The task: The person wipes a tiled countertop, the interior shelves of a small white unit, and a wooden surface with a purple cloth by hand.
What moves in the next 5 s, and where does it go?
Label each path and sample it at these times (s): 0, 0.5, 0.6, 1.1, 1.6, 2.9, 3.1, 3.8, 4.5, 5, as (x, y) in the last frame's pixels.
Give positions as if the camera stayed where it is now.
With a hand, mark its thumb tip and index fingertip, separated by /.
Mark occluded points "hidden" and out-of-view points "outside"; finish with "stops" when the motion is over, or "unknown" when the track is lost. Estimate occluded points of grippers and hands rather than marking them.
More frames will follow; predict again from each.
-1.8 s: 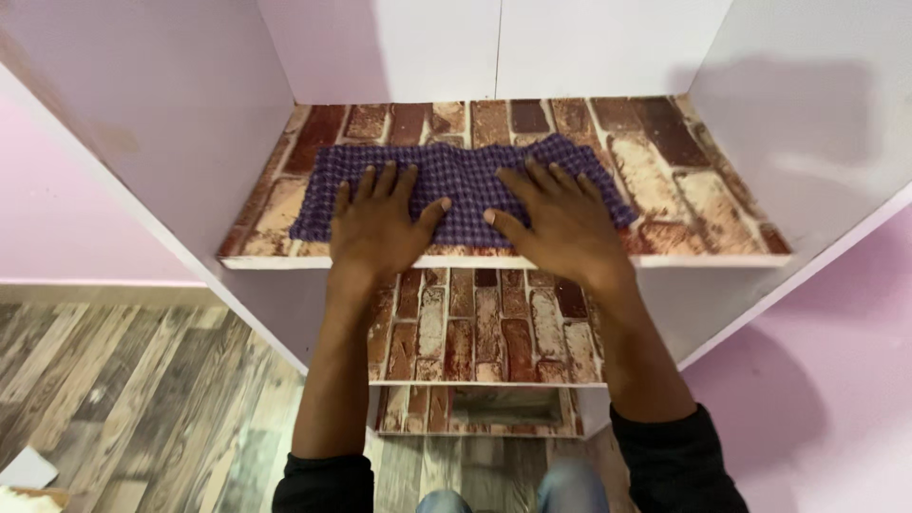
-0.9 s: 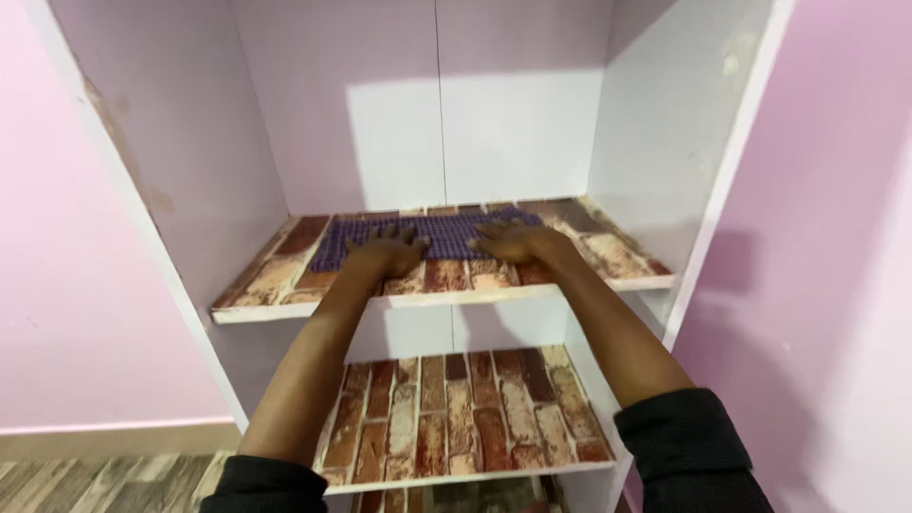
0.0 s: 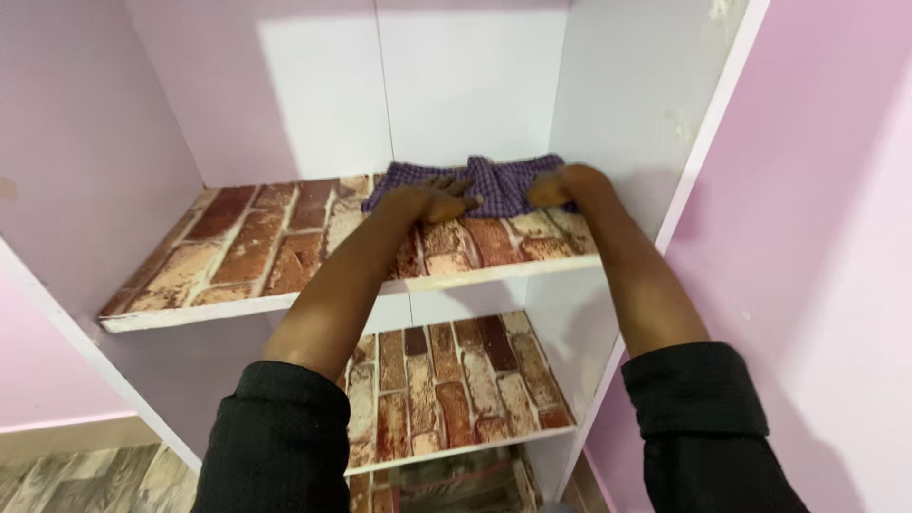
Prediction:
purple checked cloth: (477, 187) (475, 233) (456, 251) (281, 272) (377, 381) (364, 407) (358, 373) (395, 403) (412, 358) (474, 358)
left hand: (489, 206)/(473, 188) (463, 252)/(453, 217) (435, 280)/(431, 229) (237, 318)/(242, 274) (343, 424)/(353, 392) (351, 414)/(337, 391) (354, 377)/(337, 356) (392, 409)/(374, 382) (411, 358)/(392, 340) (467, 365)/(453, 342)
right hand: (530, 224)/(550, 203) (543, 268)/(572, 229) (522, 278)/(553, 231) (342, 297)/(335, 259) (424, 389)/(420, 380) (370, 411)/(397, 389) (365, 377)/(383, 353) (405, 403)/(420, 374) (420, 360)/(432, 337) (480, 361)/(500, 337)

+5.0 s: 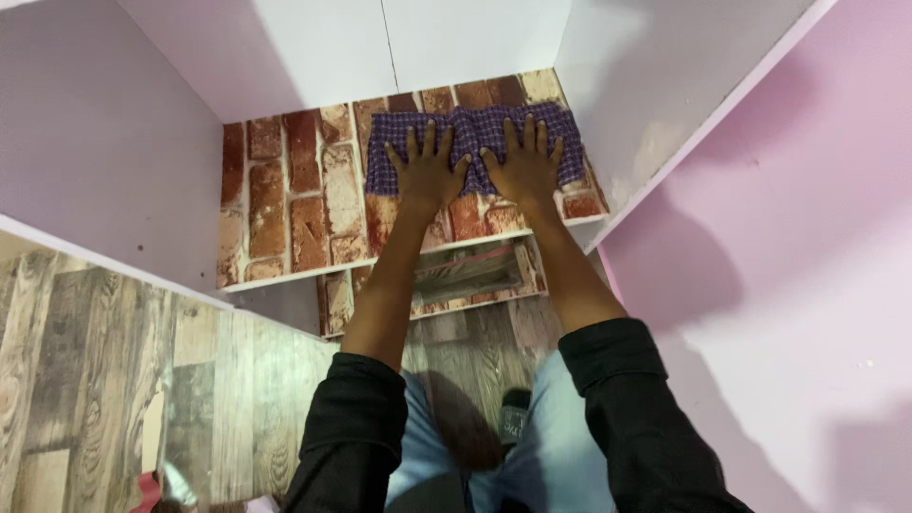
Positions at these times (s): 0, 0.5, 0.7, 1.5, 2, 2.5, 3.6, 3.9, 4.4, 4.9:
purple checked cloth: (475, 147) (483, 159) (482, 167) (429, 217) (444, 226) (469, 230) outside outside outside (381, 31)
left hand: (467, 155)/(447, 125) (473, 169)/(452, 137) (472, 186)/(455, 150) (422, 234)/(408, 202) (422, 255)/(417, 216) (450, 255)/(459, 222) outside outside outside (337, 67)/(340, 61)
right hand: (482, 150)/(509, 118) (495, 161)/(526, 129) (496, 165)/(527, 134) (437, 212)/(458, 176) (485, 250)/(475, 217) (522, 227)/(517, 192) outside outside outside outside

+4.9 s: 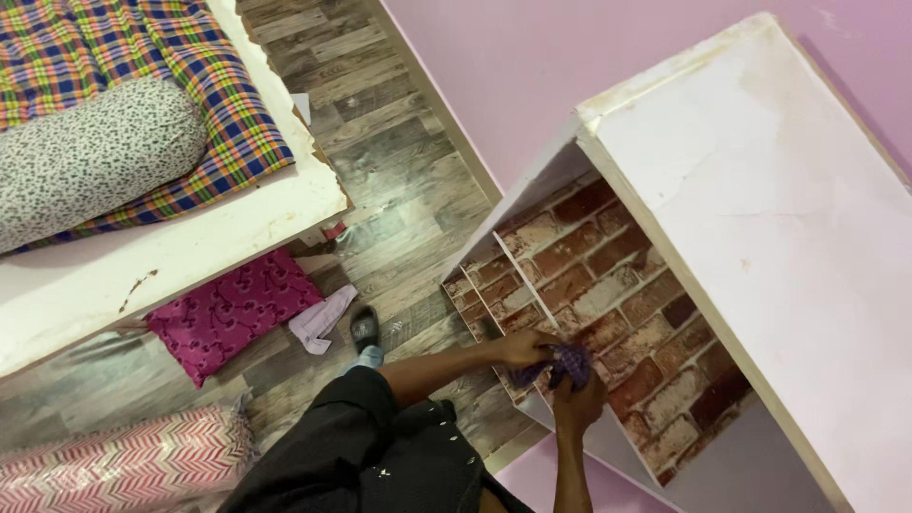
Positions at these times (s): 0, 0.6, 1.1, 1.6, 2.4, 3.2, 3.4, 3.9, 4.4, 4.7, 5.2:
purple checked cloth: (564, 365) (348, 212) (290, 173) (279, 255) (157, 464) outside outside outside outside outside outside
left hand: (552, 353)/(559, 343) (349, 211)/(343, 206) (252, 170)/(280, 166) (264, 264)/(270, 264) (149, 476)/(163, 471) outside outside outside outside outside outside
right hand: (571, 368)/(585, 360) (356, 198)/(355, 192) (283, 152)/(279, 149) (271, 243)/(263, 243) (150, 449)/(134, 458) outside outside outside outside outside outside

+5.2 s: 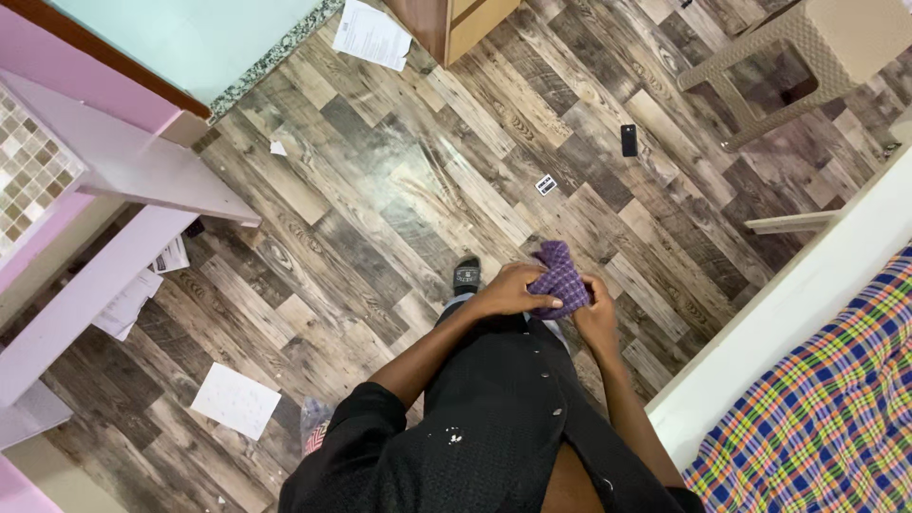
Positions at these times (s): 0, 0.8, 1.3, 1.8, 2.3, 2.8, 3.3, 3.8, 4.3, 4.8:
purple checked cloth: (557, 279) (645, 27) outside outside outside outside outside outside outside outside
left hand: (555, 308)/(548, 294) (644, 31)/(639, 33) outside outside outside outside outside outside outside outside
right hand: (568, 289)/(572, 277) (647, 42)/(625, 53) outside outside outside outside outside outside outside outside

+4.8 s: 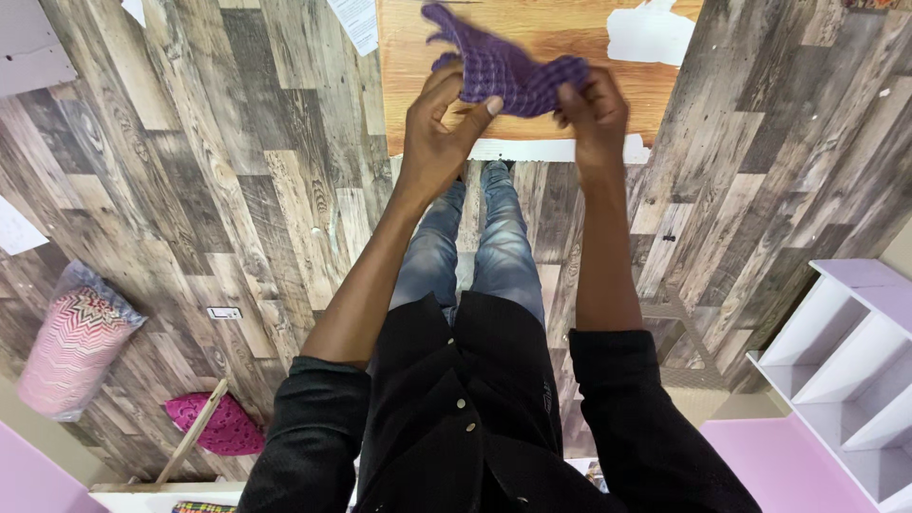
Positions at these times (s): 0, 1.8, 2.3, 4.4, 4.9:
purple checked cloth: (502, 71) (441, 32) (438, 102) (613, 12) (609, 16)
left hand: (497, 110)/(497, 98) (430, 16)/outside (432, 120)/(424, 89) (616, 9)/outside (603, 36)/outside
right hand: (567, 93)/(566, 83) (446, 20)/outside (436, 127)/(448, 94) (619, 29)/outside (605, 58)/(624, 24)

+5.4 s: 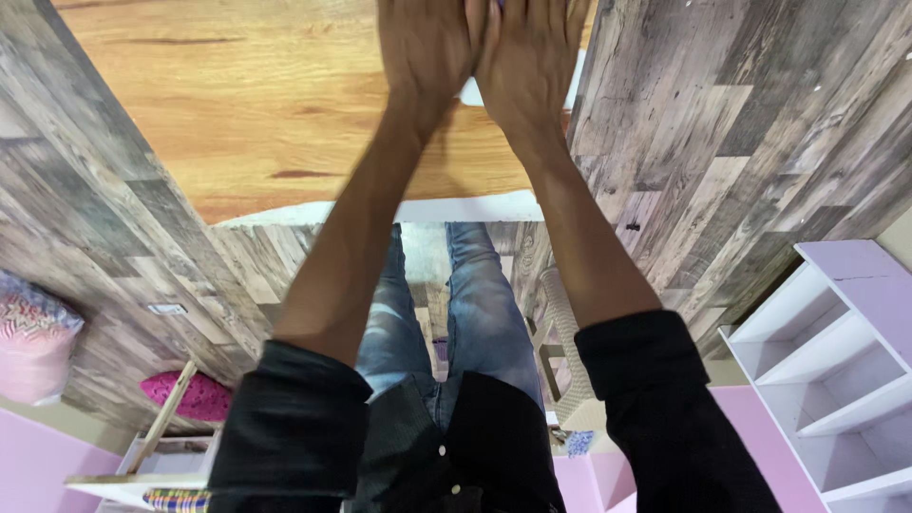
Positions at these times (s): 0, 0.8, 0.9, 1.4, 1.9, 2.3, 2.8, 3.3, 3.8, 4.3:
purple checked cloth: (494, 6) (460, 89) (422, 126) (339, 180) (343, 192) (319, 183) (289, 191) (303, 203) (255, 167) (301, 164)
left hand: (481, 7)/(457, 3) (440, 143)/(420, 85) (404, 171)/(382, 121) (326, 208)/(310, 178) (332, 206)/(317, 183) (319, 190)/(293, 183) (296, 195)/(277, 195) (290, 198)/(281, 194) (271, 168)/(259, 173) (296, 169)/(285, 165)
right hand: (493, 29)/outside (441, 151)/(478, 108) (404, 179)/(438, 141) (341, 215)/(354, 194) (346, 211)/(355, 199) (327, 202)/(333, 202) (340, 213)/(329, 212) (336, 214)/(333, 221) (303, 182)/(296, 177) (306, 178)/(317, 173)

